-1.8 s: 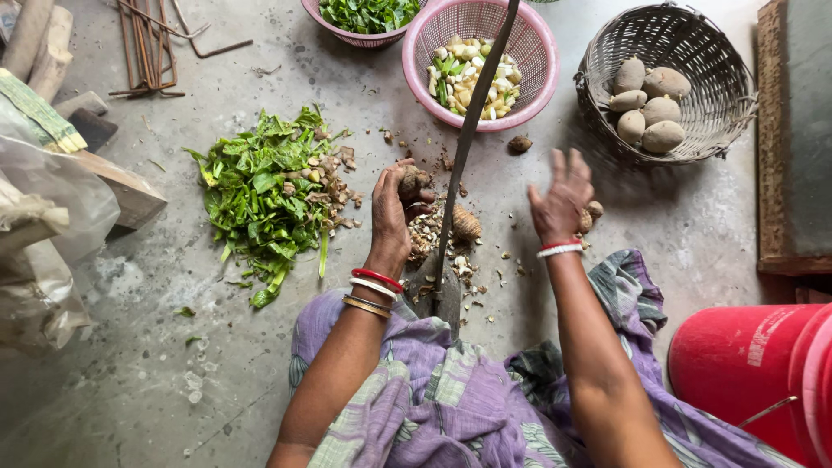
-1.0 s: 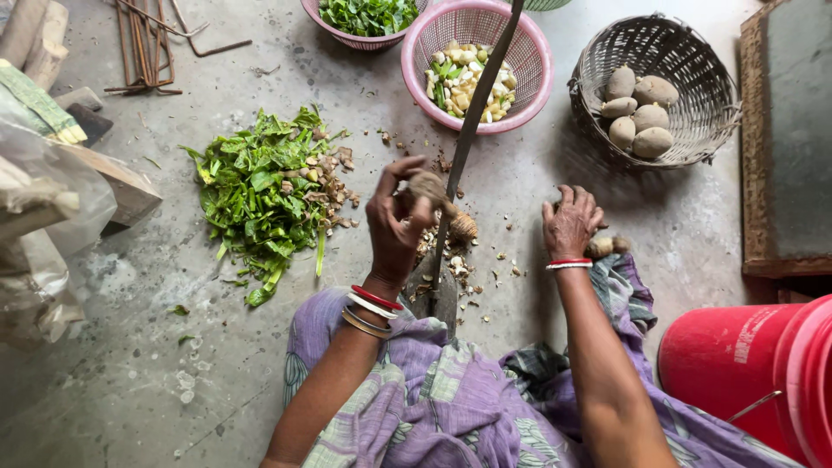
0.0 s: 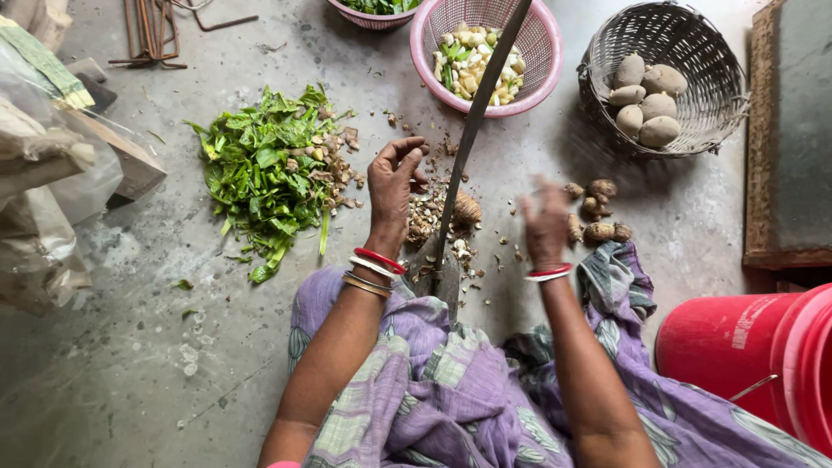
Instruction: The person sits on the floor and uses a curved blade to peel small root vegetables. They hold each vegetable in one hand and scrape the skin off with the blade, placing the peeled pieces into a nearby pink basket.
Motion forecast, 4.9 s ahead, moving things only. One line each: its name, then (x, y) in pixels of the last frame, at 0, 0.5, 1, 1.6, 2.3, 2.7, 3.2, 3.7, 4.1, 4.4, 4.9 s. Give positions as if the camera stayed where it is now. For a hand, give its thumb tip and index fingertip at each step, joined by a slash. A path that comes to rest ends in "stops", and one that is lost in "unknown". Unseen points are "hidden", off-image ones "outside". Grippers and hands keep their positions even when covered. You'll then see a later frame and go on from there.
large ridged taro root: (465, 209) (485, 188) (479, 168) (478, 163) (478, 154) (481, 153) (491, 168) (481, 169) (481, 157) (481, 153) (490, 156)
left hand: (419, 149)/(422, 140) (456, 176)/(455, 165) (461, 173)/(460, 152) (459, 165)/(459, 151) (463, 160)/(464, 138) (463, 158)/(463, 143) (469, 173)/(462, 150) (467, 171)/(464, 153) (461, 161)/(462, 141) (466, 153)/(465, 138) (469, 158)/(464, 151)
right hand: (516, 196)/(532, 172) (504, 182)/(481, 167) (472, 185)/(471, 156) (473, 178)/(469, 151) (478, 165)/(474, 142) (480, 165)/(481, 145) (518, 161)/(488, 148) (485, 182)/(476, 150) (475, 168)/(474, 145) (472, 159)/(476, 140) (517, 156)/(484, 132)

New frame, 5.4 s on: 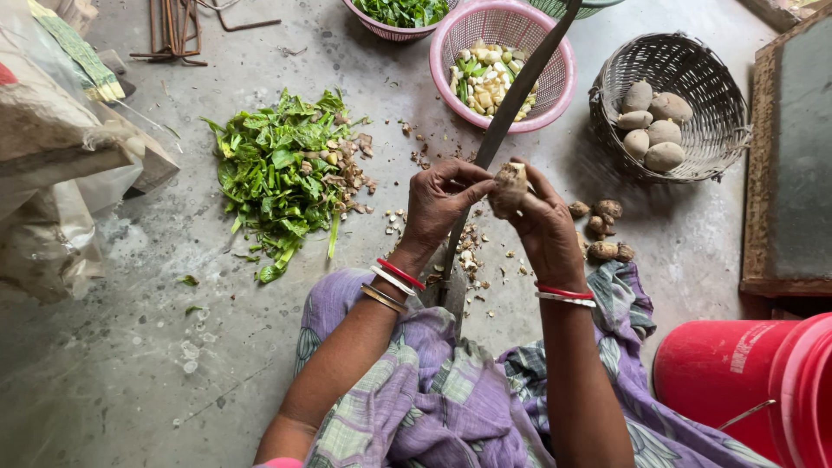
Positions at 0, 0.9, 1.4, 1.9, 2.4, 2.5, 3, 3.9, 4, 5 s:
large ridged taro root: (508, 187) (510, 178) (507, 168) (512, 170) (508, 179) (506, 184) (503, 188) (503, 190) (504, 186) (507, 174)
right hand: (529, 193)/(517, 160) (502, 189)/(516, 159) (513, 169)/(511, 156) (536, 173)/(518, 156) (497, 203)/(522, 157) (493, 208)/(515, 159) (495, 219)/(508, 163) (496, 217)/(508, 160) (498, 213)/(507, 158) (502, 197)/(510, 150)

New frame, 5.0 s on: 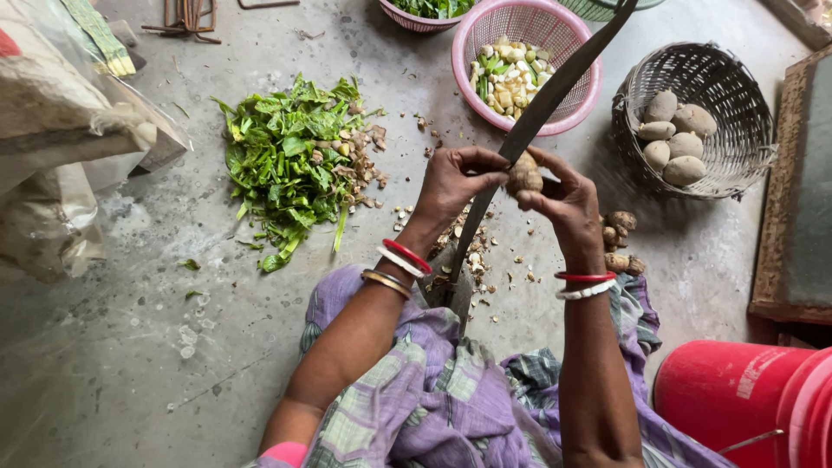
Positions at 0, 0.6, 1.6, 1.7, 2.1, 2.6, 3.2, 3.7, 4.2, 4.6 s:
large ridged taro root: (524, 175) (526, 170) (521, 194) (521, 194) (515, 192) (520, 189) (525, 180) (525, 175) (527, 170) (522, 194)
left hand: (505, 180)/(506, 164) (505, 178)/(505, 163) (502, 199)/(502, 171) (502, 201)/(505, 171) (497, 195)/(507, 171) (501, 190)/(506, 167) (505, 182)/(507, 164) (505, 183)/(505, 163) (504, 176)/(504, 162) (503, 200)/(501, 175)
right hand: (518, 199)/(528, 152) (514, 190)/(536, 153) (530, 220)/(520, 167) (525, 222)/(520, 168) (504, 220)/(521, 166) (515, 213)/(522, 163) (518, 201)/(527, 151) (510, 191)/(530, 149) (506, 181)/(542, 155) (531, 219)/(525, 169)

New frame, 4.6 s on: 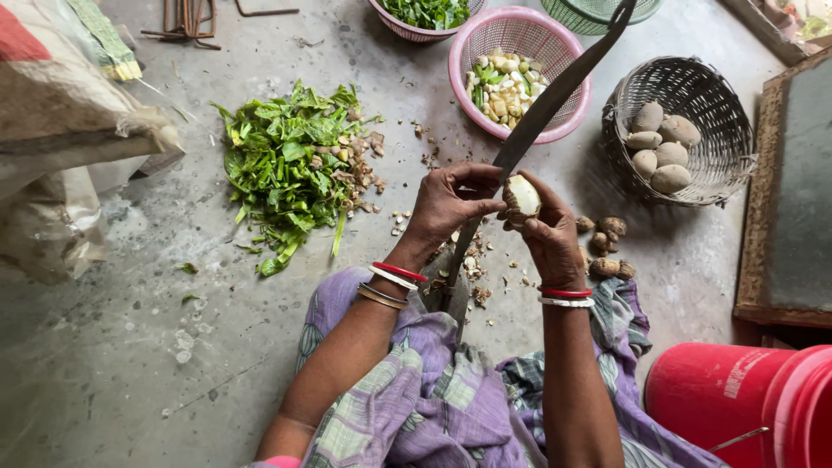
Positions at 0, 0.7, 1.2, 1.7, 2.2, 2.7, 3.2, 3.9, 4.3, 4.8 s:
large ridged taro root: (520, 199) (524, 185) (524, 176) (525, 178) (526, 186) (522, 194) (526, 186) (533, 170) (525, 196) (526, 181)
left hand: (501, 204)/(499, 180) (508, 195)/(508, 168) (505, 183)/(506, 166) (506, 187)/(506, 165) (506, 188)/(505, 174) (503, 204)/(508, 174) (508, 187)/(510, 170) (505, 179)/(505, 166) (506, 202)/(502, 177) (509, 192)/(509, 167)
right hand: (529, 223)/(523, 175) (524, 209)/(526, 163) (514, 199)/(534, 154) (507, 191)/(544, 161) (530, 198)/(531, 159) (518, 221)/(527, 168) (518, 204)/(533, 155) (511, 180)/(553, 159) (531, 220)/(529, 171) (514, 206)/(528, 158)

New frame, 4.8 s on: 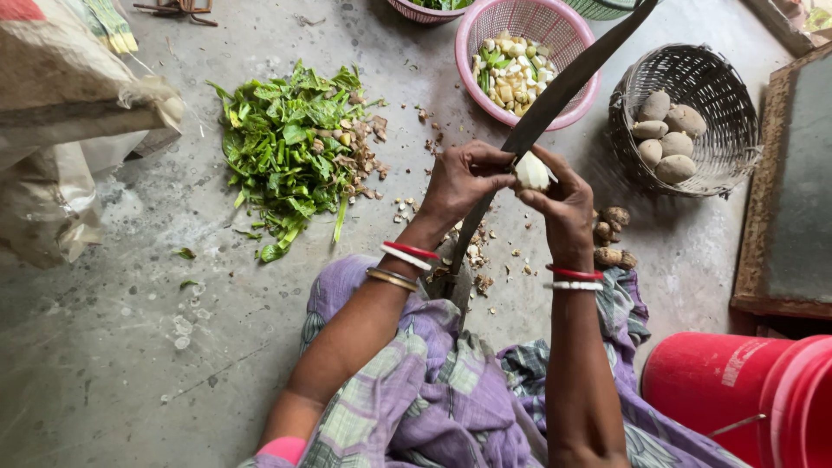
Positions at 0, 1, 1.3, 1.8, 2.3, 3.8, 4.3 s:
right hand: (519, 199)/(533, 150) (509, 181)/(543, 145) (511, 174)/(541, 143) (529, 214)/(535, 159) (524, 195)/(537, 147) (521, 207)/(533, 157) (524, 188)/(538, 143)

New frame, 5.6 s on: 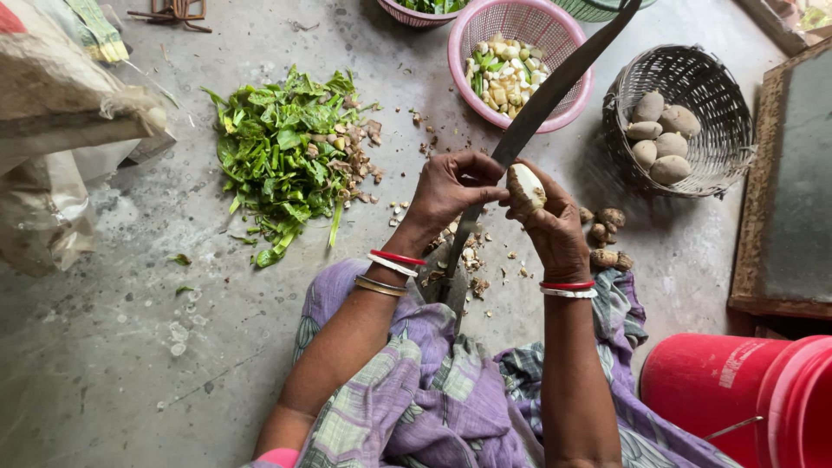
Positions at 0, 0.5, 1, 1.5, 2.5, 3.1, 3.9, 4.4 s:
large ridged taro root: (525, 187) (521, 188) (526, 172) (528, 164) (529, 164) (524, 184) (527, 168) (525, 167)
left hand: (506, 195)/(503, 172) (502, 197)/(509, 165) (507, 176)/(509, 155) (507, 174)/(508, 158) (503, 172)/(504, 155) (503, 187)/(498, 177) (508, 176)/(510, 150) (508, 172)/(510, 154)
right hand: (538, 213)/(525, 163) (513, 214)/(525, 159) (518, 193)/(526, 144) (518, 189)/(528, 142) (499, 174)/(544, 151) (532, 209)/(523, 158) (520, 195)/(526, 145) (516, 186)/(529, 139)

